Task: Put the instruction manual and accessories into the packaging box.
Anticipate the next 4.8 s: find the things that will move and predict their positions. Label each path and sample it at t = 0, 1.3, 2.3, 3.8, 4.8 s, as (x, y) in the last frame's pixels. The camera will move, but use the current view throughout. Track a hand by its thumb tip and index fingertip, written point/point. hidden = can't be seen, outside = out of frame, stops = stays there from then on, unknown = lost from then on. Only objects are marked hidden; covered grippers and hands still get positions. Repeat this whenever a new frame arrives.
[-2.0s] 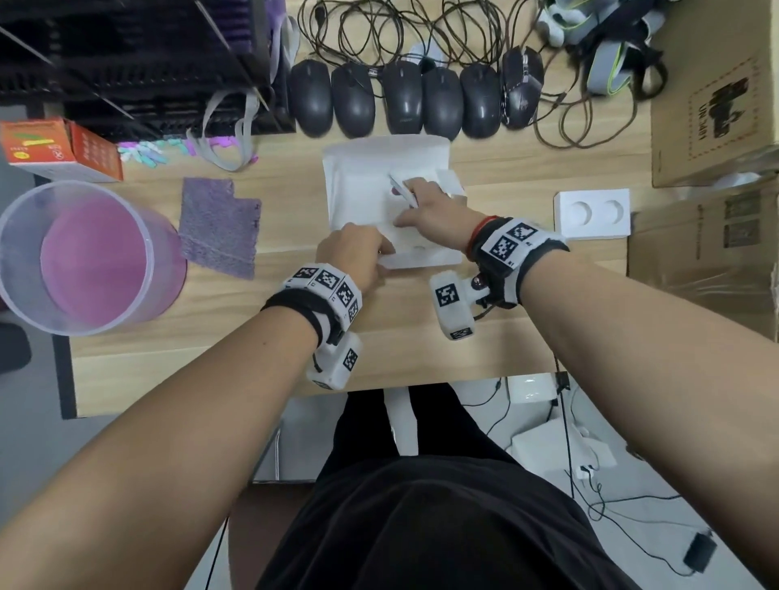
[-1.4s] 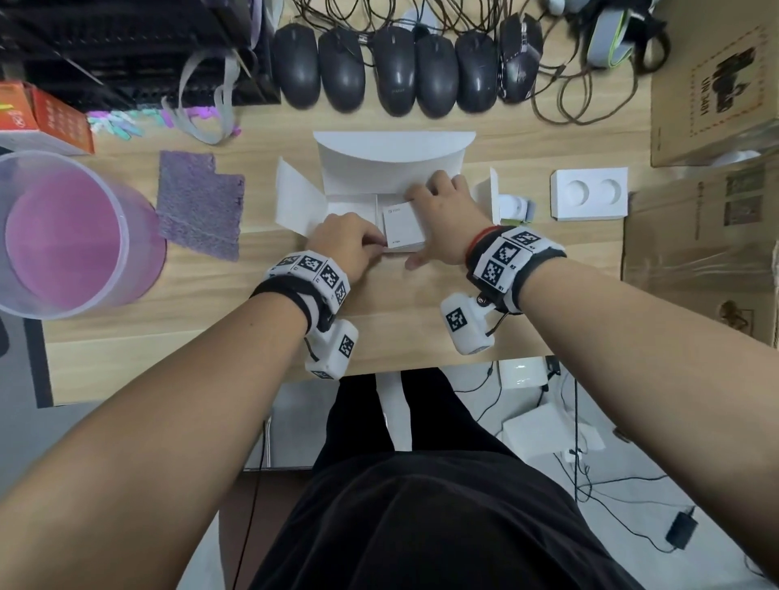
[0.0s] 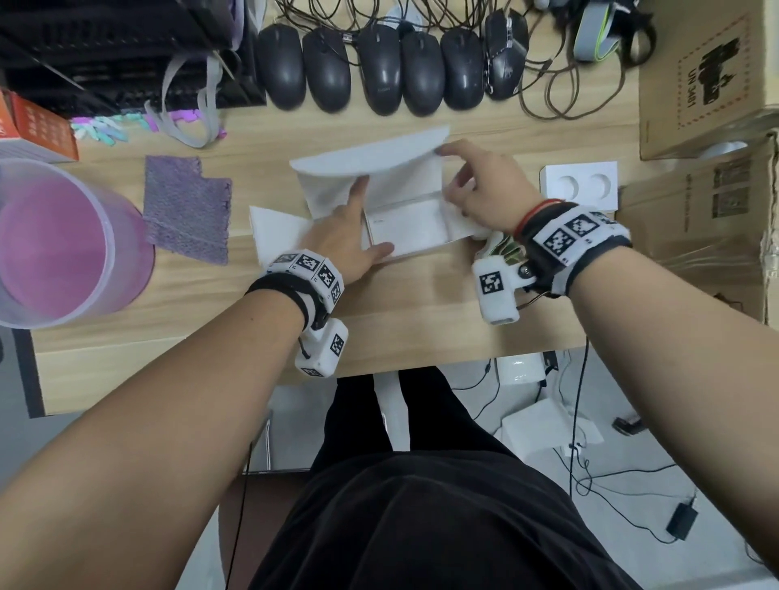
white cardboard packaging box: (380, 207) (374, 201) (363, 209) (369, 210) (374, 210)
white insert tray with two round recesses: (581, 186) (332, 183) (386, 229) (396, 231) (383, 233)
left hand: (389, 249)/(365, 166) (395, 252)/(359, 240) (386, 258)/(359, 181) (382, 266)/(361, 185) (372, 255)/(353, 182)
right hand: (450, 184)/(438, 155) (348, 196)/(352, 188) (400, 222)/(402, 222) (438, 238)/(429, 231) (457, 166)/(465, 170)

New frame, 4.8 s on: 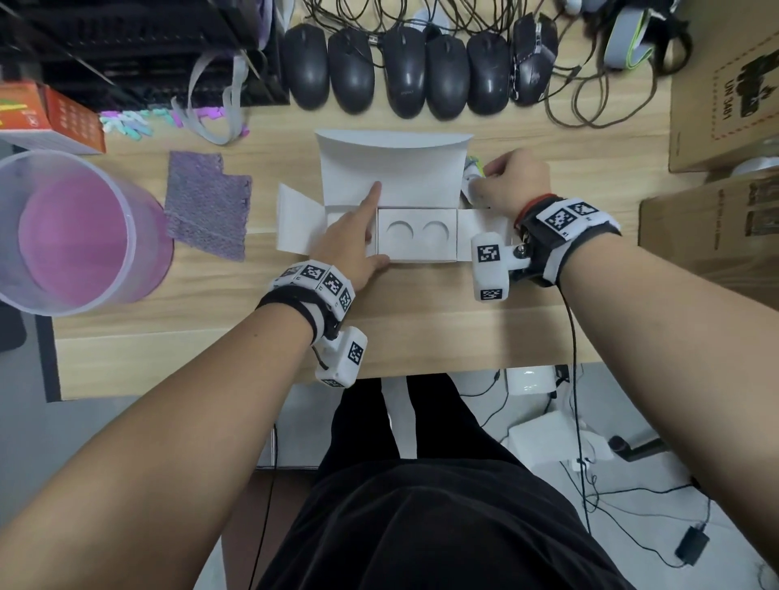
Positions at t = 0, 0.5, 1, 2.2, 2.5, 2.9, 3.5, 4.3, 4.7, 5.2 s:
white cardboard packaging box: (392, 213) (389, 211) (391, 209) (375, 209) (368, 223) (368, 223) (370, 212) (393, 212) (397, 209) (401, 209)
gray and green strap with white mount: (472, 180) (474, 147) (470, 145) (458, 126) (368, 199) (341, 211) (332, 235) (345, 232) stops
left hand: (388, 259)/(372, 185) (391, 265)/(372, 185) (390, 260)/(371, 186) (409, 218)/(377, 190) (406, 213)/(389, 181) (361, 229)/(341, 190) (313, 261)/(292, 220) (333, 261)/(334, 213) (337, 258)/(341, 216) (402, 221)/(403, 192)
right hand: (478, 172)/(486, 177) (473, 163)/(495, 138) (455, 177)/(472, 172) (484, 130)/(496, 139) (397, 190)/(410, 201) (346, 207)/(351, 216) (333, 233)/(342, 209) (341, 222)/(352, 233) (357, 212)/(369, 224) (545, 208)/(548, 208)

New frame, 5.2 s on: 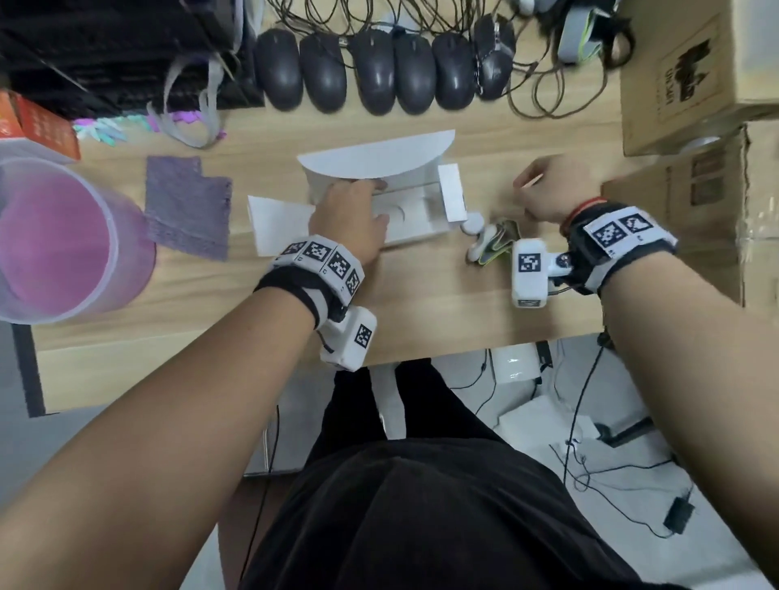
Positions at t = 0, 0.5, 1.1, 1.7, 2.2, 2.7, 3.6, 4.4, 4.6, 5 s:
gray and green strap with white mount: (493, 241) (493, 241) (460, 297) (415, 271) (366, 235) (349, 218) (358, 231) (365, 225) stops
left hand: (382, 211)/(381, 183) (423, 238)/(424, 234) (446, 291)/(429, 266) (406, 277)/(400, 257) (364, 220)/(357, 216) (326, 215)/(317, 187) (328, 264)/(337, 205) (353, 232)/(346, 192) (400, 218)/(399, 198) (421, 239)/(424, 226)
right hand: (514, 192)/(517, 192) (494, 238)/(506, 225) (456, 275)/(472, 267) (418, 270)/(419, 258) (354, 250)/(358, 230) (361, 214)/(373, 207) (365, 205)/(367, 207) (403, 200)/(407, 192) (495, 182)/(481, 181) (481, 243)/(491, 216)

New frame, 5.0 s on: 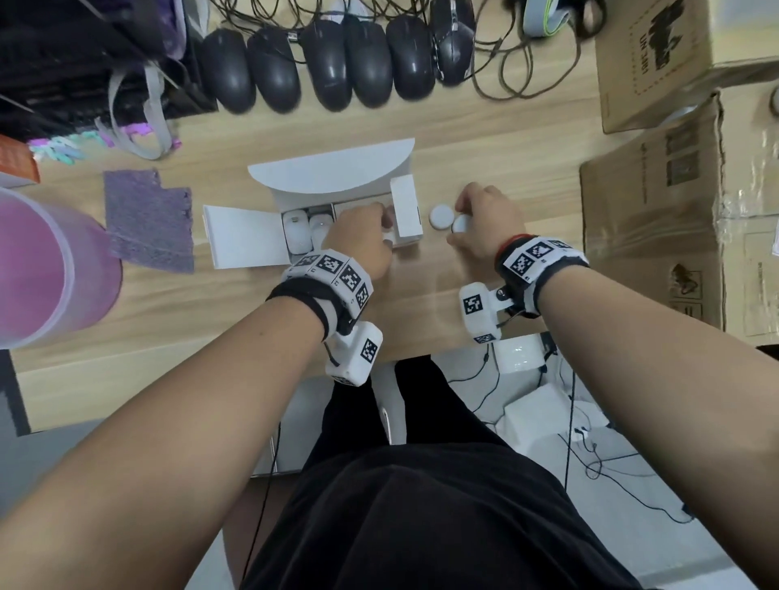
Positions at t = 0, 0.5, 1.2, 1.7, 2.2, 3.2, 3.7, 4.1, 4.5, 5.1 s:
white cardboard packaging box: (338, 204) (338, 205) (335, 199) (335, 199) (335, 199) (335, 199) (335, 195) (319, 199) (309, 207) (310, 208)
white insert tray with two round recesses: (365, 207) (365, 207) (365, 207) (365, 207) (365, 207) (365, 207) (365, 207) (326, 215) (320, 222) (311, 231)
gray and green strap with white mount: (297, 232) (297, 232) (297, 232) (297, 232) (297, 232) (297, 232) (297, 232) (288, 236) (275, 251) (275, 241)
gray and green strap with white mount: (321, 230) (321, 230) (321, 230) (321, 230) (321, 230) (321, 230) (321, 230) (315, 230) (293, 243) (299, 240)
round white tracker disc: (442, 217) (435, 214) (388, 268) (335, 238) (343, 226) (362, 209) (354, 210) (343, 210) (338, 217) (330, 227)
round white tracker disc: (463, 225) hidden hidden (394, 211) (402, 201) (388, 191) (387, 192) hidden hidden hidden
left hand: (384, 238)/(388, 224) (381, 246)/(381, 241) (384, 271)/(394, 270) (335, 254)/(338, 227) (353, 240)/(354, 216) (357, 211)/(357, 206) (307, 181)/(318, 158) (249, 204)/(223, 148) (242, 219)/(241, 149) (247, 214)/(236, 155)
right hand: (453, 237)/(462, 208) (439, 225)/(429, 207) (373, 288)/(363, 258) (377, 224)/(381, 194) (400, 213)/(394, 190) (398, 190)/(395, 184) (399, 171)/(420, 139) (346, 214)/(377, 177) (345, 233)/(358, 209) (342, 233)/(373, 192)

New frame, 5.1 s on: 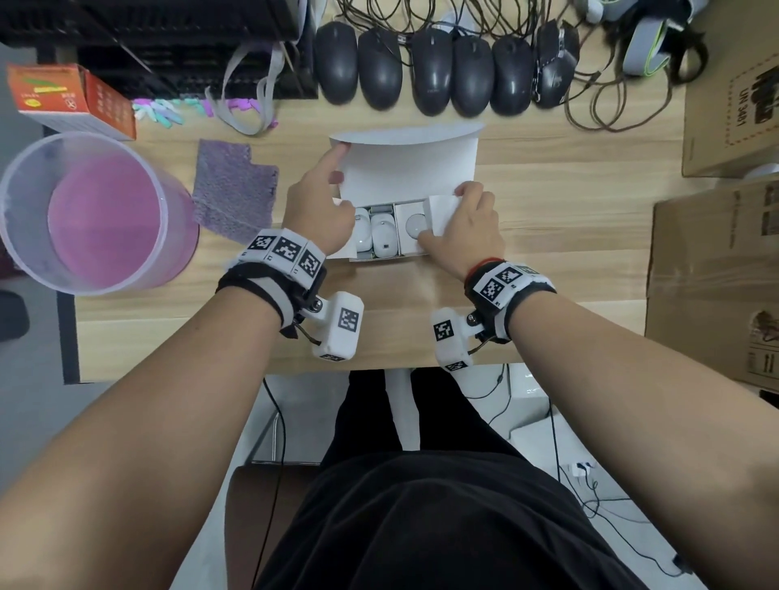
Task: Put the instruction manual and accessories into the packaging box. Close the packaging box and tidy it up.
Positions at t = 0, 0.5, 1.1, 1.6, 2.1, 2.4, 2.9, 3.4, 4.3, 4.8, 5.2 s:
white cardboard packaging box: (402, 204) (418, 200) (419, 203) (419, 204) (430, 217) (430, 227) (428, 232) (423, 245) (405, 234) (430, 190) (434, 194)
left hand: (343, 201)/(343, 143) (411, 202)/(403, 190) (407, 255)/(406, 209) (401, 268)/(350, 182) (396, 253)/(371, 204) (380, 261)/(372, 202) (372, 239)/(377, 206) (383, 250)/(402, 204) (397, 260)/(373, 181) (416, 192)/(415, 191) (423, 179)/(415, 180)
right hand: (422, 233)/(458, 199) (441, 221)/(463, 196) (436, 231)/(460, 195) (431, 238)/(486, 163) (448, 248)/(467, 195) (455, 262)/(471, 201) (465, 246)/(468, 202) (468, 286)/(457, 206) (421, 279)/(425, 213) (438, 201)/(425, 191) (435, 198)/(426, 191)

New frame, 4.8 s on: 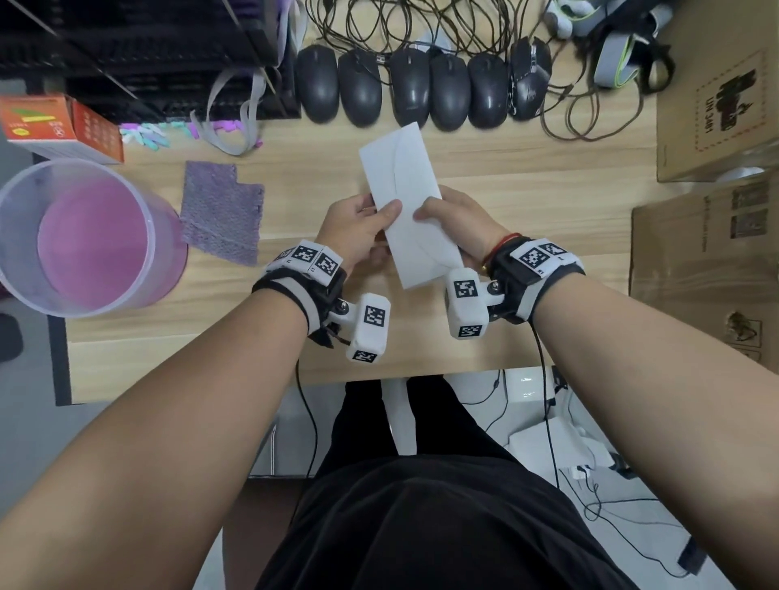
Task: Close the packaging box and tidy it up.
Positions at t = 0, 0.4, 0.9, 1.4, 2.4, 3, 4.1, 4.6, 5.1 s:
left hand: (397, 206)/(397, 205) (403, 194)/(396, 195) (402, 207)/(396, 208) (425, 228)/(400, 196) (421, 245)/(401, 177) (426, 217)/(387, 195) (401, 225)/(397, 190) (414, 226)/(393, 189) (419, 229)/(399, 204)
right hand: (418, 215)/(406, 204) (415, 212)/(407, 205) (417, 221)/(405, 210) (426, 220)/(412, 209) (403, 202)/(409, 183) (414, 211)/(417, 200) (419, 212)/(419, 192) (414, 213)/(416, 199) (411, 215)/(413, 198)

